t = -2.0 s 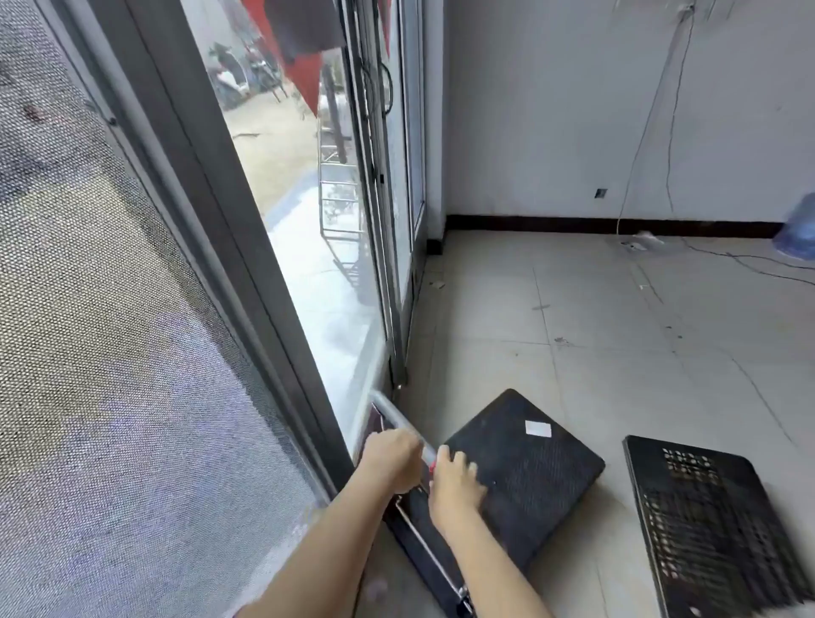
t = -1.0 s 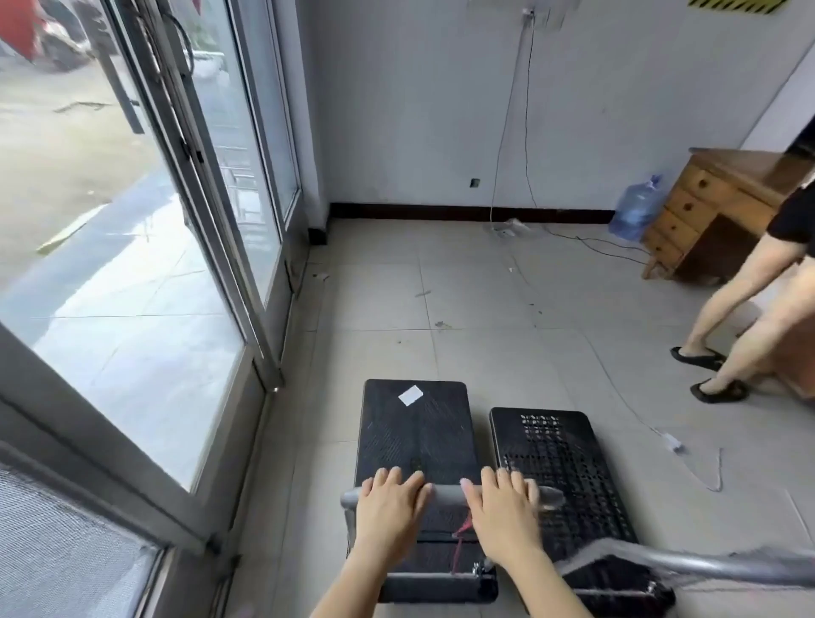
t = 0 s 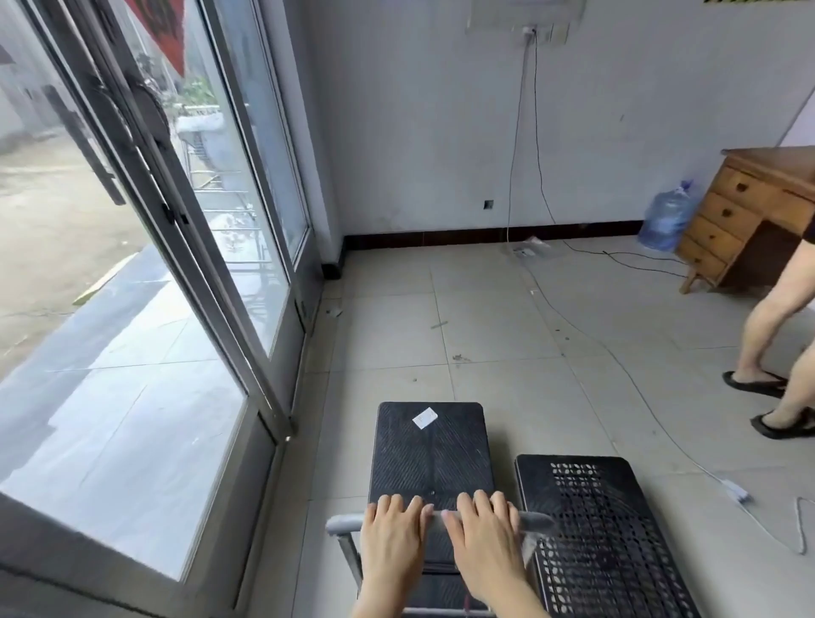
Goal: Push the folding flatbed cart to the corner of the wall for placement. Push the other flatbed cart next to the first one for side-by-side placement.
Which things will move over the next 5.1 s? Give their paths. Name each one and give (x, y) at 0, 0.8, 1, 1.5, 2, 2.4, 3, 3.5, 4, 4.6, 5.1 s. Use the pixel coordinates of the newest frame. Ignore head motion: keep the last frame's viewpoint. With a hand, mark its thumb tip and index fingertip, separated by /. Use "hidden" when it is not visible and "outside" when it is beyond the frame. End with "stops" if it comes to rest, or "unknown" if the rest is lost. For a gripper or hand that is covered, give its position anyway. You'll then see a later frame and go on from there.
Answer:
flatbed cart with solid black deck and white sticker: (433, 491) (413, 385) (411, 365) (399, 319) (394, 289) (389, 270) (384, 254) (383, 253) (383, 244) (378, 257) (378, 257)
left hand: (422, 507)/(412, 528) (402, 301)/(397, 332) (404, 272)/(399, 301) (384, 230)/(383, 247) (381, 192)/(378, 211) (377, 172)/(376, 190) (368, 161)/(368, 176) (362, 165)/(362, 172) (365, 154)/(363, 157) (361, 107)/(362, 112) (441, 122)/(440, 130)
right hand: (449, 516)/(463, 523) (416, 330)/(430, 334) (416, 299)/(429, 303) (400, 243)/(408, 243) (390, 206)/(397, 210) (387, 184)/(392, 188) (377, 168)/(381, 173) (370, 166)/(374, 173) (371, 156)/(376, 162) (375, 107)/(380, 113) (458, 117)/(461, 124)

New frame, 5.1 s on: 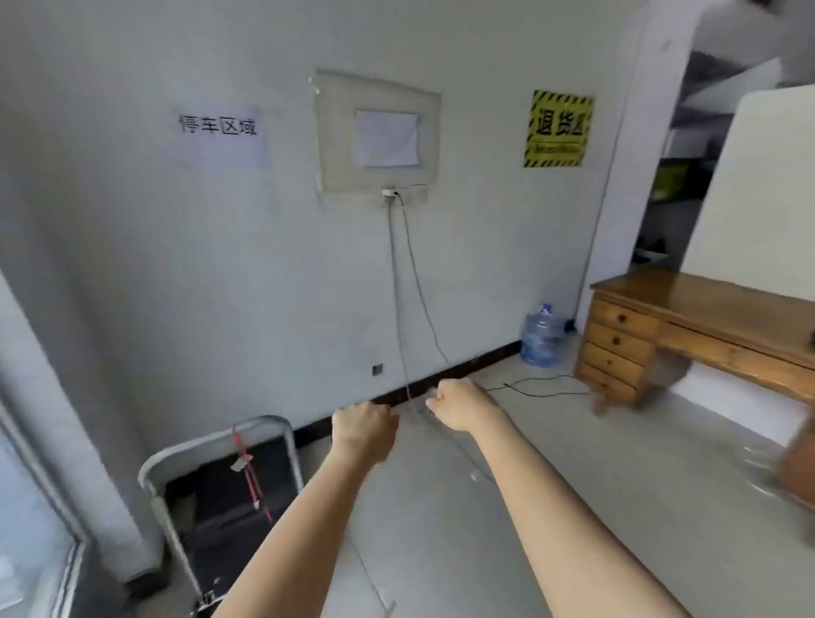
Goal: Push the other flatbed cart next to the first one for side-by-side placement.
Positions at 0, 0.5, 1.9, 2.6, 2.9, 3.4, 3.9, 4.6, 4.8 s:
left hand: (395, 412)/(387, 417) outside unknown
right hand: (429, 399)/(441, 412) outside unknown

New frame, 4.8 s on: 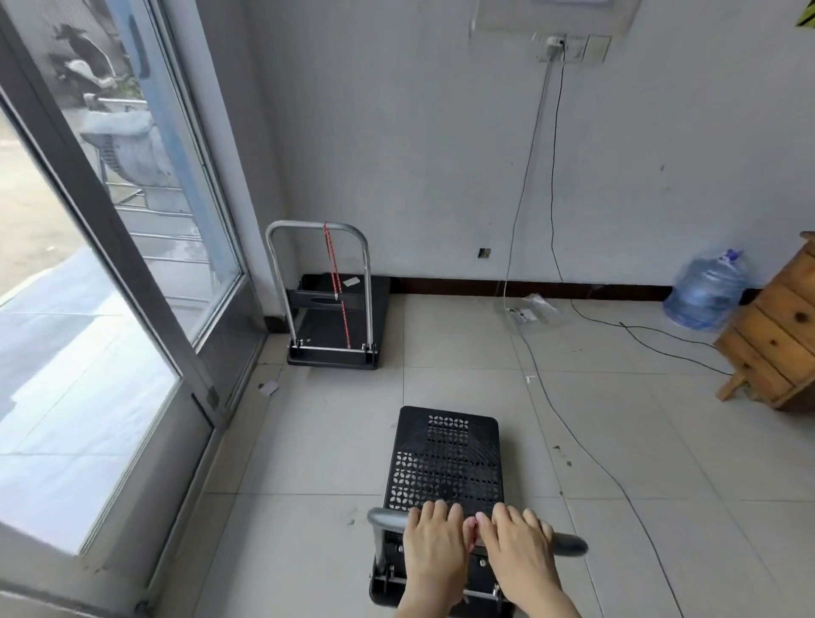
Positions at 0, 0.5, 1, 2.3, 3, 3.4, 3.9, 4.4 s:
flatbed cart with perforated black deck: (443, 497) (451, 355) (437, 286) (427, 248) (414, 248) stops
left hand: (464, 502)/(454, 538) (461, 337)/(455, 365) (452, 273)/(447, 288) (441, 227)/(439, 244) (429, 226)/(426, 241) (429, 232)/(424, 242) (348, 249)/(352, 235) (366, 230)/(363, 229)
right hand: (483, 508)/(498, 539) (472, 340)/(477, 359) (461, 280)/(462, 282) (450, 239)/(457, 244) (438, 236)/(444, 243) (436, 228)/(443, 249) (436, 221)/(443, 241) (442, 230)/(448, 240)

